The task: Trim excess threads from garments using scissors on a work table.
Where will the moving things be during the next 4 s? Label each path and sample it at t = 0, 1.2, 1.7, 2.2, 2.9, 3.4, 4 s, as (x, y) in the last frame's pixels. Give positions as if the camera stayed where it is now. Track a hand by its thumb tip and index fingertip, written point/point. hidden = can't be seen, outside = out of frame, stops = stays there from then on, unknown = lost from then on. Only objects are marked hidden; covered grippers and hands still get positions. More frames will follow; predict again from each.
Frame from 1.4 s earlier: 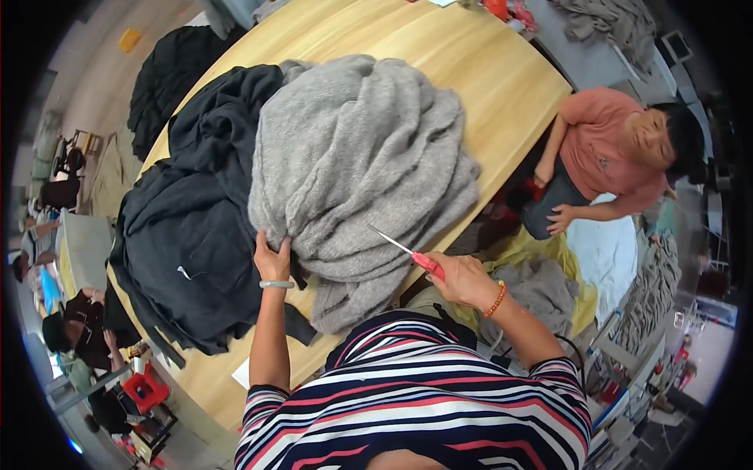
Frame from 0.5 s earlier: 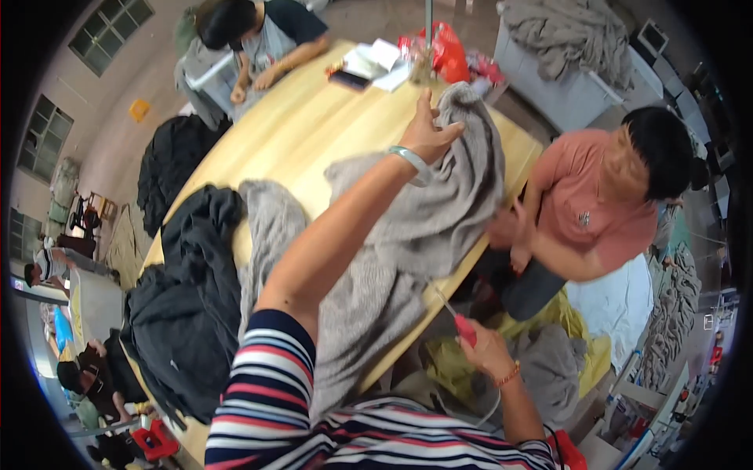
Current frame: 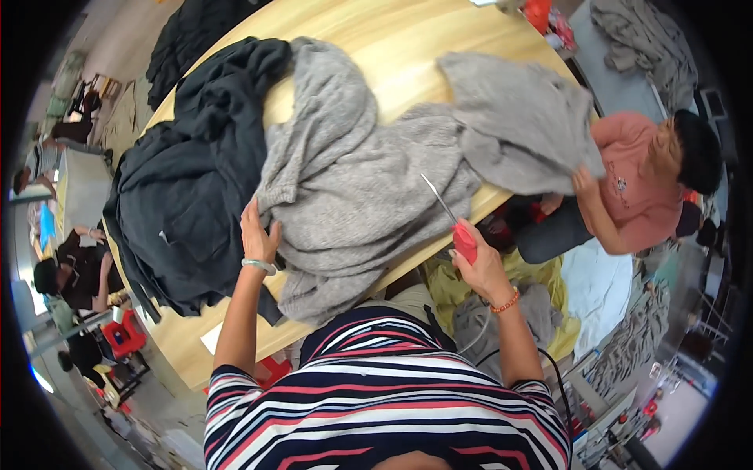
red-handled thread trimming tool: (458, 228) (459, 195) (457, 227) (432, 212) (424, 255) (452, 242) (456, 255)
grey knit cardigan: (329, 182) (334, 175) (340, 171) (340, 169) (337, 179) (330, 160) (348, 156)
left hand: (278, 219)/(257, 192) (367, 264)/(380, 246) (408, 199)/(417, 172) (388, 197)/(392, 175) (295, 227)/(299, 208) (258, 179)/(242, 156) (318, 207)/(338, 192)
right hand: (458, 253)/(464, 221) (464, 222)/(466, 191) (461, 256)/(465, 225) (448, 244)/(450, 214) (429, 283)/(430, 254) (453, 267)/(459, 241) (451, 280)/(459, 254)

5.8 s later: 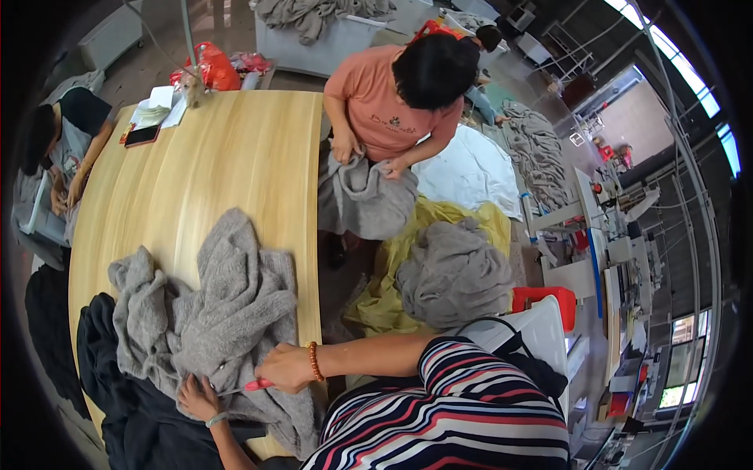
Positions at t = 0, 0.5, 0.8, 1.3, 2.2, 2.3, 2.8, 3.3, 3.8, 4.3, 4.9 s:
red-handled thread trimming tool: (251, 387) (265, 343) (248, 345) (252, 268) hidden hidden hidden (283, 230) (298, 232) (282, 294) (297, 321)
grey knit cardigan: (206, 329) (185, 343) (196, 346) (190, 318) (232, 357) (244, 357) (250, 244) (249, 163) stops
grey knit cardigan: hidden hidden hidden hidden (94, 259) (94, 259) (94, 259) (151, 184) (150, 189) (177, 319) (183, 320)
left hand: (201, 380)/(188, 374) (235, 391)/(209, 373) (271, 390)/(235, 358) (133, 365)/(137, 352) outside/(210, 447) outside/(236, 468) (62, 288)/(64, 251) (157, 162)/(141, 157) (136, 226)/(131, 220) (256, 381)/(234, 370) (252, 330)/(227, 315)
right hand: (282, 380)/(277, 373) (274, 366)/(285, 351) (273, 369)/(271, 351) (261, 314)/(272, 299) (322, 419)/(319, 406) (320, 415)/(317, 402) (325, 267)/(323, 259) (301, 243)/(305, 245) (311, 249)/(309, 247) (301, 304)/(304, 292) (316, 337)/(318, 323)

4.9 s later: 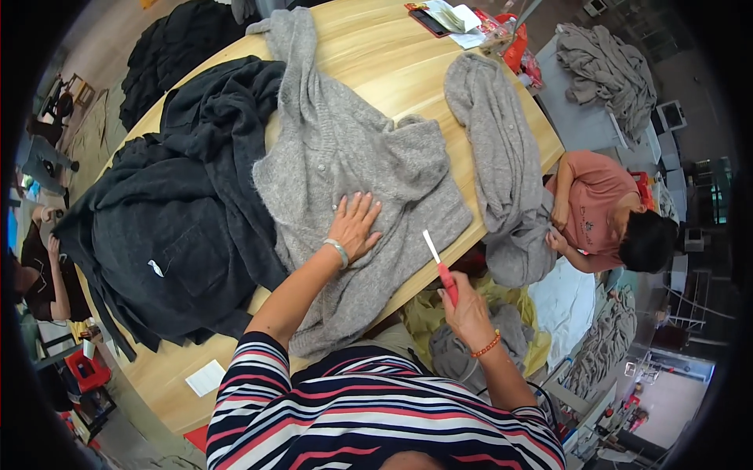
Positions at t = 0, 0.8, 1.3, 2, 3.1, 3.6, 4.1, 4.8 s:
red-handled thread trimming tool: (441, 268) (412, 246) (405, 244) (444, 234) (424, 223) (408, 259) (404, 248) (392, 267)
grey knit cardigan: (341, 164) (340, 165) (341, 161) (340, 162) (331, 199) (343, 202) (350, 196) (344, 203)
left hand: (378, 231)/(376, 201) (361, 195)/(349, 170) (346, 199)/(349, 191) (340, 154)/(329, 143) (308, 283)/(292, 264) (321, 233)/(315, 212) (344, 175)/(335, 165) (332, 211)/(333, 200)
right hand: (441, 291)/(453, 284) (424, 267)/(432, 260) (422, 265)/(430, 258) (450, 253)/(453, 244) (433, 247)/(434, 235) (425, 276)/(425, 261) (420, 268)/(420, 256) (414, 284)/(417, 273)

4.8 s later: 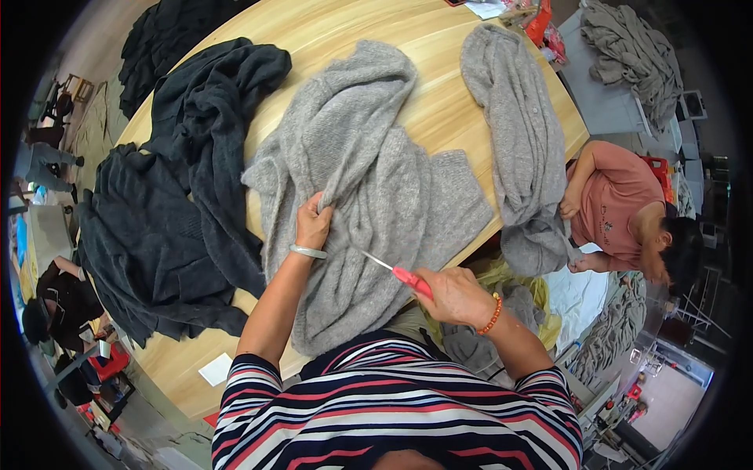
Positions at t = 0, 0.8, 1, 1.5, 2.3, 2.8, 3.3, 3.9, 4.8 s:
red-handled thread trimming tool: (397, 271) (378, 238) (361, 231) (377, 298) (478, 198) (523, 148) (375, 188) (353, 159) (323, 45)
grey knit cardigan: (347, 194) (332, 204) (326, 202) (286, 257) (453, 145) (553, 110) (508, 130) stops
grey knit cardigan: (453, 200) (453, 200) (453, 200) (453, 200) (453, 200) (453, 200) (340, 222) (339, 231) (288, 247)
left hand: (334, 203)/(335, 191) (338, 227)/(325, 205) (333, 261)/(315, 246) (219, 289)/(212, 267) unknown
right hand: (419, 292)/(423, 278) (381, 271)/(375, 249) (363, 264)/(358, 228) (384, 319)/(387, 312) (507, 223)/(522, 187) (524, 180)/(525, 194) (384, 221)/(395, 213) (359, 198)/(365, 197) (334, 94)/(344, 100)

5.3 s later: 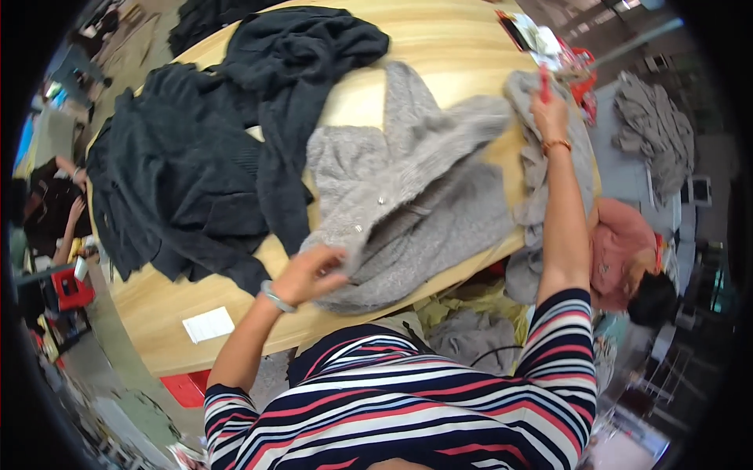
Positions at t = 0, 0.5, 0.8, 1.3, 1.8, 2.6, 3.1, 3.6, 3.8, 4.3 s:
red-handled thread trimming tool: (544, 76) (488, 207) (434, 289) (405, 304) (438, 283) (484, 215) (500, 186) (464, 147) (439, 128) (445, 145)
grey knit cardigan: (400, 200) (403, 196) (406, 206) (390, 219) (388, 219) (374, 231) (400, 221) (385, 206) (386, 202) (374, 213)
left hand: (337, 276)/(338, 254) (395, 247)/(407, 218) (387, 240)/(397, 212) (363, 268)/(370, 244) (358, 297)/(363, 272) (357, 304)/(366, 286) (347, 299)/(353, 280) (310, 270)/(311, 257) (307, 250)/(314, 240) (392, 319)/(397, 303)
right hand: (533, 91)/(535, 100) (492, 232)/(500, 223) (452, 307)/(461, 300) (426, 326)/(431, 315) (440, 303)/(440, 288) (462, 228)/(467, 236) (479, 215)/(482, 224) (454, 171)/(456, 181) (430, 160)/(438, 168) (433, 173)/(441, 149)

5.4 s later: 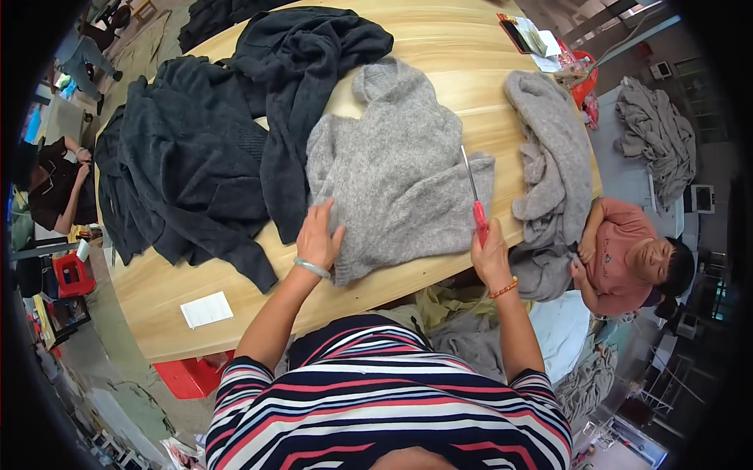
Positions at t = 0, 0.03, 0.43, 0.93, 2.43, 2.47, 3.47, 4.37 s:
red-handled thread trimming tool: (478, 206) (477, 204) (401, 255) (412, 217) (404, 238) (406, 237) (457, 260) hidden
grey knit cardigan: (394, 182) (395, 180) (393, 173) (393, 178) (393, 182) (394, 182) (412, 200) (570, 152)
left hand: (338, 228)/(331, 206) (339, 231)/(333, 207) (357, 214)/(354, 186) (365, 178)/(361, 151) (346, 156)/(349, 149) (348, 150)/(352, 144) (344, 282)/(359, 240) (586, 105)/(598, 71)
right hand: (477, 233)/(486, 228) (473, 234)/(482, 228) (422, 276)/(428, 261) (428, 243)/(435, 232) (414, 265)/(419, 254) (416, 265)/(421, 253) (465, 286)/(470, 278) (569, 262)/(580, 250)

